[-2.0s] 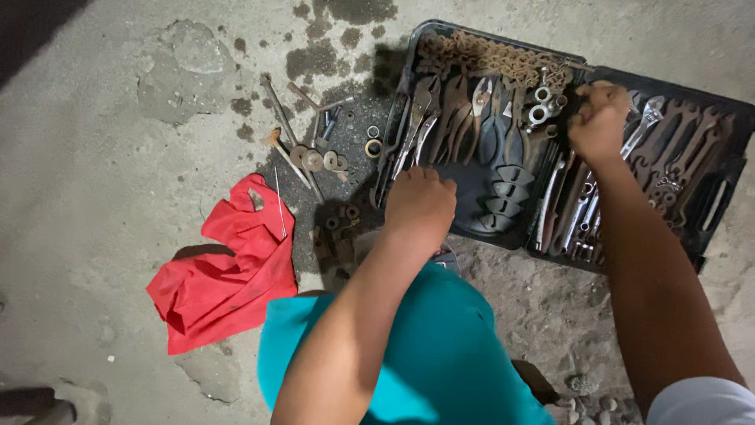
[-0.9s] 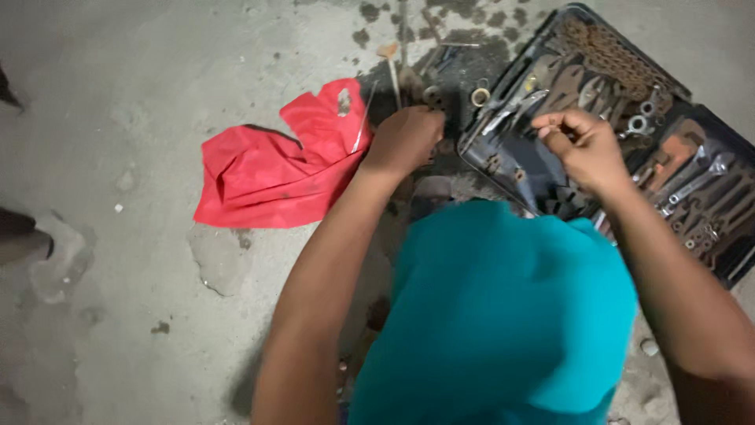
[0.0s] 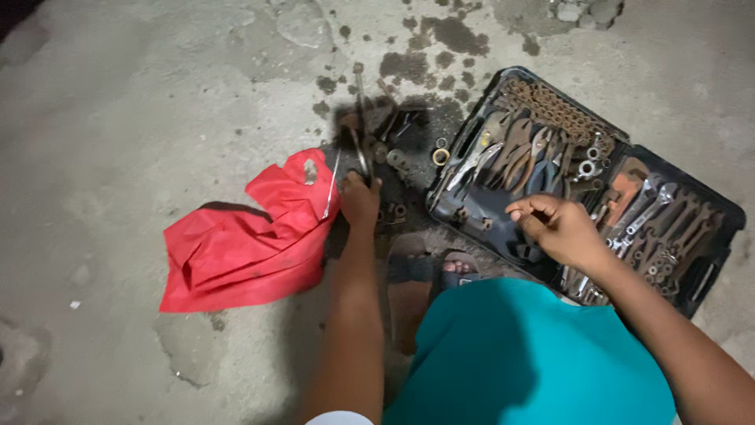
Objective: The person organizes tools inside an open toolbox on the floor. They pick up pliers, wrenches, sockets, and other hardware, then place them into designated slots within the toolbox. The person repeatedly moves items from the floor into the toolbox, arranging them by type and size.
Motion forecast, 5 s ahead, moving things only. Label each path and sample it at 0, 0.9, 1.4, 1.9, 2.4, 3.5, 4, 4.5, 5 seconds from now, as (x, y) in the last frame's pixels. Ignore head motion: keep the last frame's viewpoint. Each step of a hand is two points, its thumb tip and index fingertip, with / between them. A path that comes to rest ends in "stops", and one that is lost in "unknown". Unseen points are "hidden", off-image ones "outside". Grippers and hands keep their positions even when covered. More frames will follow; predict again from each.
metal valve stem with rusty orange head: (360, 148) (355, 161) (492, 142) (509, 224) hidden hidden (544, 134) (553, 115) (533, 114)
left hand: (378, 181)/(359, 180) (357, 186)/(361, 187) (463, 188)/(456, 188) (487, 220)/(477, 220) (499, 213)/(484, 166) (478, 201)/(465, 158) (490, 198)/(481, 163) (482, 201)/(470, 172) (473, 201)/(460, 172)
right hand: (521, 217)/(513, 214) (532, 202)/(526, 198) (524, 245)/(518, 239) (516, 227)/(515, 209) (471, 190)/(470, 194) (456, 193)/(469, 187) (540, 164)/(548, 149) (533, 116)/(527, 120) (514, 116)/(513, 114)

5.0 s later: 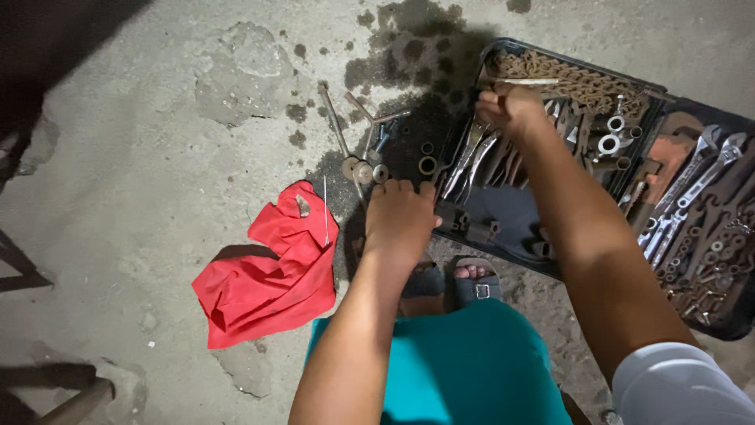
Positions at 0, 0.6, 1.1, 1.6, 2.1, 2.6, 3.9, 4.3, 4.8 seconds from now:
metal valve stem with rusty orange head: (519, 81) (508, 97) stops
left hand: (439, 223)/(420, 193) (440, 222)/(421, 194) (436, 216)/(418, 193) (419, 201)/(413, 189) (324, 262)/(327, 248) (331, 295)/(332, 286) (379, 413)/(390, 399) (374, 293)/(384, 302) (389, 232)/(382, 234)
right hand: (499, 88)/(496, 87) (533, 103)/(531, 95) (519, 109)/(531, 82) (488, 159)/(491, 129) (468, 213)/(464, 185) (486, 255)/(476, 231) (462, 358)/(462, 314) (448, 293)/(450, 266) (515, 262)/(518, 243)

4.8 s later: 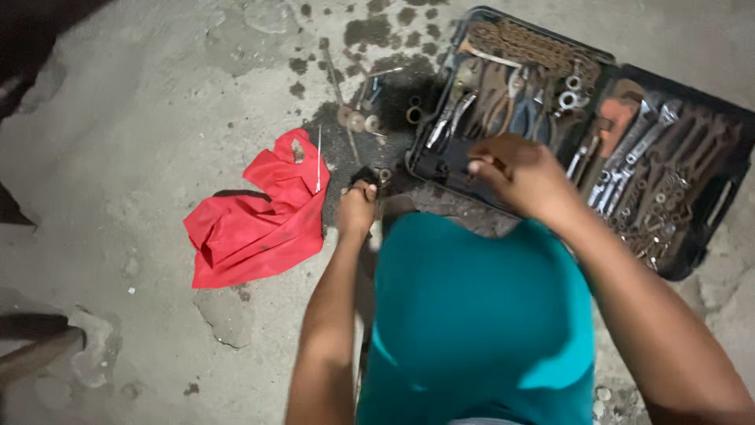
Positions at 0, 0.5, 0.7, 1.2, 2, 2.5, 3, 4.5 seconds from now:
long dark rusty metal rod: (341, 103) (341, 103) (336, 114) (320, 101) (553, 213) (551, 244) (531, 226) (445, 117)
left hand: (372, 186)/(366, 191) (364, 168)/(344, 171) (358, 168)/(346, 173) (322, 142)/(326, 155) (542, 250)/(530, 250) (518, 274)/(494, 266) (386, 206)/(360, 201) (422, 162)/(405, 145)
right hand: (472, 167)/(476, 155) (414, 161)/(417, 152) (429, 153)/(431, 147) (422, 149)/(427, 144) (579, 194)/(545, 193) (542, 252)/(532, 254) (525, 235)/(515, 240) (431, 145)/(434, 152)

